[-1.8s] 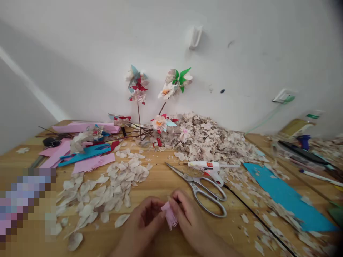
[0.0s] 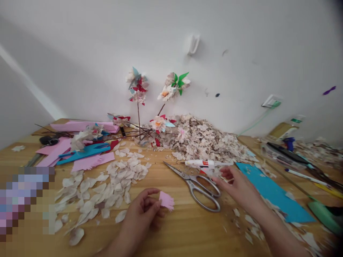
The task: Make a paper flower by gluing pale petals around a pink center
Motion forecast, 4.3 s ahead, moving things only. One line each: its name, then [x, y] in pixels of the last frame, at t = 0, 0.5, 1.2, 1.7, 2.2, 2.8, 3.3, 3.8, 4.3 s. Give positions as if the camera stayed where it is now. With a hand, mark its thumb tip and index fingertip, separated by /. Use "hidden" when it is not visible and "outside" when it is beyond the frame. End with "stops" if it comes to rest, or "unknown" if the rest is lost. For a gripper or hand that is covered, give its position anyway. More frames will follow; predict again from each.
white hot glue gun: [204, 166] [209, 164] [189, 190] [190, 198] [187, 201] [185, 195] [186, 201] [185, 194] [194, 188]
left hand: [163, 200]/[158, 193] [154, 212]/[158, 192] [150, 231]/[170, 212] [150, 228]/[171, 210] [151, 228]/[171, 212] [152, 227]/[173, 210] [151, 228]/[171, 211] stops
right hand: [211, 176]/[218, 173] [205, 167]/[205, 165] [186, 200]/[183, 195] [187, 207]/[190, 206] [185, 212]/[192, 209] [182, 203]/[193, 202] [183, 212]/[193, 208] [182, 204]/[191, 201] [189, 196]/[192, 194]

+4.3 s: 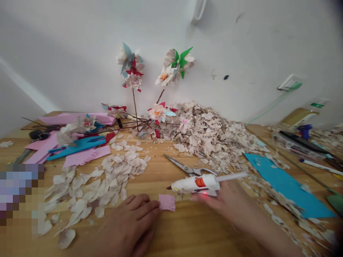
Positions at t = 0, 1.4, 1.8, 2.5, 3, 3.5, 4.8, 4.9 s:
small pink fringed paper piece: [167, 203] [167, 202] [167, 202] [162, 201] [160, 203] [161, 204] [162, 209] [162, 209]
white hot glue gun: [197, 185] [207, 161] stops
left hand: [150, 229]/[171, 211] [149, 227]/[171, 211] [149, 226]/[168, 211] [151, 222]/[166, 213] [155, 213]/[160, 216] [159, 213]/[159, 218] [155, 217]/[160, 218] [156, 217]/[161, 217]
right hand: [192, 193]/[195, 190] [203, 170]/[206, 169] [219, 194]/[219, 186] [171, 211]/[167, 212] [168, 206]/[166, 213] [170, 210]/[167, 213] [173, 214]/[172, 207] [172, 214]/[172, 207]

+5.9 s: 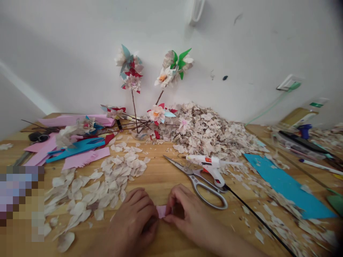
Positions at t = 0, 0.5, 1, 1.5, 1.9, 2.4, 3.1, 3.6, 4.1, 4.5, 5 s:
left hand: [154, 214]/[158, 222] [152, 231]/[161, 223] [152, 229]/[162, 219] [154, 229]/[163, 218] [152, 227]/[167, 219] [152, 223]/[163, 218] [156, 211]/[161, 217] [154, 210]/[159, 217] [159, 220]/[162, 213] [163, 230]/[163, 217] [158, 222]/[163, 212]
right hand: [170, 217]/[171, 210] [167, 212]/[170, 205] [168, 212]/[170, 206] [171, 213]/[169, 208] [169, 212]/[165, 214] [169, 212]/[165, 214] [171, 213]/[170, 210] [169, 212]/[170, 197] [167, 208]/[168, 199] [173, 206]/[172, 198] [167, 207]/[168, 199]

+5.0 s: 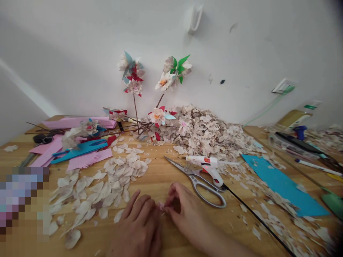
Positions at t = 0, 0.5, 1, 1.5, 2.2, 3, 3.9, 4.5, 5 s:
left hand: [160, 219]/[165, 210] [161, 223]/[163, 210] [159, 222]/[164, 210] [158, 218]/[164, 215] [154, 212]/[162, 215] [154, 208]/[158, 214] [152, 207]/[158, 207] [150, 223]/[165, 206] [156, 226]/[171, 210]
right hand: [168, 206]/[169, 198] [175, 210]/[169, 206] [175, 218]/[164, 209] [172, 211]/[164, 211] [170, 207]/[162, 208] [169, 209]/[163, 208] [170, 208]/[168, 200] [170, 205]/[165, 191] [181, 204]/[174, 189]

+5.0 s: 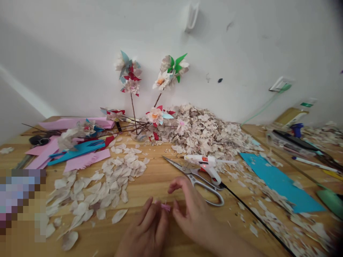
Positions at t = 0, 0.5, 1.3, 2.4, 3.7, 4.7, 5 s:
small pink fringed paper piece: [166, 207] [157, 204] hidden hidden [171, 210] [172, 209] [174, 209]
left hand: [154, 226]/[169, 210] [137, 236]/[156, 205] [143, 241]/[161, 210] [157, 208]/[161, 205] [169, 203]/[165, 215] [168, 210]/[178, 211] [165, 220]/[178, 204]
right hand: [179, 204]/[172, 188] [175, 218]/[159, 197] [172, 218]/[155, 201] [169, 201]/[170, 197] [177, 191]/[176, 194] [184, 186]/[180, 189] [180, 200]/[171, 209]

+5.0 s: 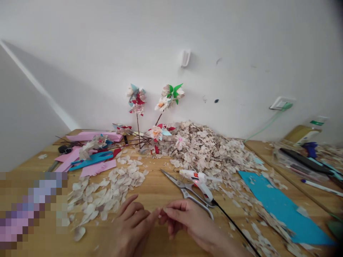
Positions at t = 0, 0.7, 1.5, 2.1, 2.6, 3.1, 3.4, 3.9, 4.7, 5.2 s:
small pink fringed paper piece: [160, 216] [159, 213] [148, 216] [145, 217] [143, 219] [139, 218] [137, 218] [141, 221] [151, 214] [157, 215]
left hand: [152, 224]/[164, 212] [143, 224]/[159, 210] [133, 214]/[129, 185] [131, 216]/[127, 186] [126, 220]/[122, 189] [122, 219]/[118, 189] [119, 218]/[118, 191] [118, 221]/[116, 192] [116, 218]/[116, 193] [148, 215]/[153, 217]
right hand: [165, 208]/[160, 217] [161, 207]/[158, 212] [145, 213]/[141, 220] [143, 219]/[136, 224] [139, 224]/[133, 230] [133, 221]/[128, 229] [132, 222]/[125, 229] [135, 220]/[130, 227] [145, 216]/[149, 228] outside

